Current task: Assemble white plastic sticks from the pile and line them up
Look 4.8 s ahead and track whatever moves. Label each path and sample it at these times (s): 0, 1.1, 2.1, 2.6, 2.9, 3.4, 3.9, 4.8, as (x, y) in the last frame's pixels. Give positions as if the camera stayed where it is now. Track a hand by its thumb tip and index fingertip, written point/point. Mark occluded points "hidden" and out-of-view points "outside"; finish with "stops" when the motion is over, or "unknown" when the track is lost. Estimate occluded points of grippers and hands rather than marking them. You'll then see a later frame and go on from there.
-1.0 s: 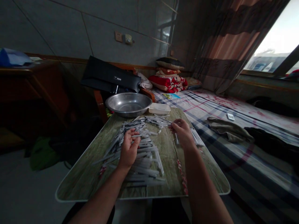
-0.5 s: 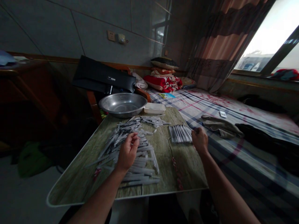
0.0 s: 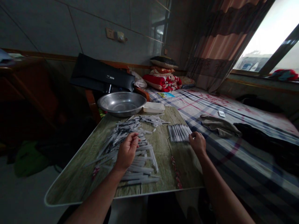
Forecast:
thin pen refill: hidden hidden hidden hidden hidden (143, 137) (140, 131) (141, 134)
left hand: (137, 139)/(138, 135) (123, 133)/(126, 133) (119, 133)/(122, 132) (121, 133)/(123, 133) (122, 133)/(124, 133) (133, 134)/(133, 132) (123, 131)/(125, 131) (124, 131)/(125, 132)
right hand: (191, 135)/(191, 137) (152, 135)/(150, 136) (133, 129)/(131, 130) (150, 129)/(148, 127) (153, 135)/(152, 134) (144, 139)/(142, 137) (144, 137)/(140, 133) (144, 138)/(141, 135)

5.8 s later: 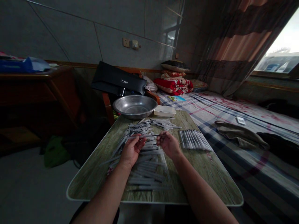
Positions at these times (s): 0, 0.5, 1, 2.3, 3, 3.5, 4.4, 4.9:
white plastic pen barrel: (138, 138) (142, 139) (144, 140) (136, 136) (136, 140) (138, 139) stops
right hand: (165, 133)/(161, 135) (162, 136)/(157, 137) (160, 138)/(156, 140) (165, 140)/(163, 135) (162, 136)/(159, 133) (160, 127)/(158, 122) (154, 130)/(152, 123) (152, 123)/(150, 120)

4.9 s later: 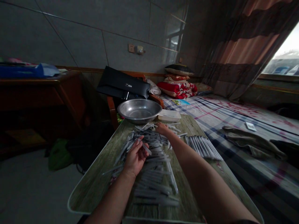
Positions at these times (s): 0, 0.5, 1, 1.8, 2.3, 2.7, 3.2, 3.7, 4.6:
small pen tip: hidden hidden hidden (160, 127) (161, 145) (160, 147) (160, 146) (163, 148) (163, 148)
left hand: (143, 142)/(143, 137) (143, 142)/(143, 137) (143, 142)/(143, 137) (145, 143)/(144, 138) (146, 144)/(143, 143) (145, 144)/(142, 143) (147, 145)/(143, 144) (149, 147)/(146, 145) (150, 147)/(147, 145)
right hand: (157, 128)/(155, 125) (156, 131)/(153, 130) (159, 130)/(155, 128) (161, 130)/(158, 128) (162, 146)/(163, 144) (161, 147)/(162, 144) (161, 147)/(161, 146) (165, 144)/(162, 152) (164, 145)/(164, 153)

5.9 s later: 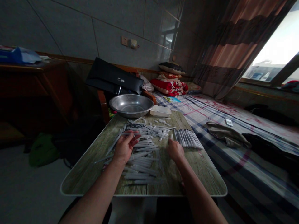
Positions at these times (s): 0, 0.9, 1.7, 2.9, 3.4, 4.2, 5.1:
white plastic pen barrel: (132, 133) (132, 134) (138, 141) (149, 142) (155, 141) (154, 141) (158, 143)
left hand: (134, 134)/(132, 133) (135, 134)/(132, 133) (138, 135)/(136, 132) (151, 146)/(150, 146) (152, 146)/(156, 143) stops
right hand: (171, 146)/(168, 145) (163, 141)/(159, 139) (157, 136)/(156, 136) (158, 134)/(155, 137) (160, 133)/(149, 139) (159, 133)/(150, 136) (159, 143)/(158, 143)

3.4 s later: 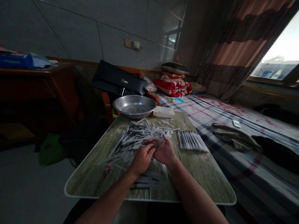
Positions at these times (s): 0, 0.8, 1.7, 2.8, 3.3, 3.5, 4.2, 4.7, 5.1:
white plastic pen barrel: (157, 144) (157, 143) (161, 145) (199, 140) (200, 140) stops
left hand: (155, 148)/(159, 145) (154, 148)/(159, 146) (155, 149)/(158, 145) (149, 148)/(152, 140) (145, 145)/(148, 139) (142, 143)/(144, 138) (138, 139)/(139, 136) stops
right hand: (163, 135)/(152, 141) (162, 135)/(153, 138) (162, 145)/(161, 145) (195, 144)/(195, 143) (193, 141)/(194, 142) (183, 137)/(182, 139) (152, 139)/(150, 136) (154, 138)/(152, 139) (151, 137)/(149, 134)

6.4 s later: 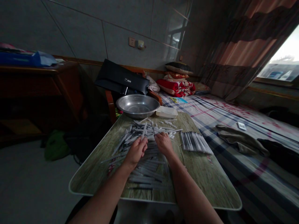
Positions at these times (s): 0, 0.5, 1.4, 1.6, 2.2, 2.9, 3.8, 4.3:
white plastic pen barrel: (144, 132) (144, 130) (136, 134) (136, 134) (133, 134) (133, 134) (145, 141) (142, 138)
thin pen refill: (154, 131) (154, 131) (155, 133) (154, 133) (153, 132) (150, 140) (153, 142) hidden
left hand: (147, 138)/(147, 143) (147, 139)/(149, 142) (143, 136)/(143, 136) (143, 136)/(143, 136) (139, 134)/(138, 135) (138, 134)/(137, 135) (148, 140)/(146, 139) (141, 136)/(142, 137)
right hand: (156, 136)/(154, 138) (156, 141)/(153, 140) (160, 142)/(158, 139) (158, 141)/(158, 140) (159, 138)/(157, 136) (159, 141)/(159, 140) (155, 143)/(156, 143) (166, 133)/(166, 134)

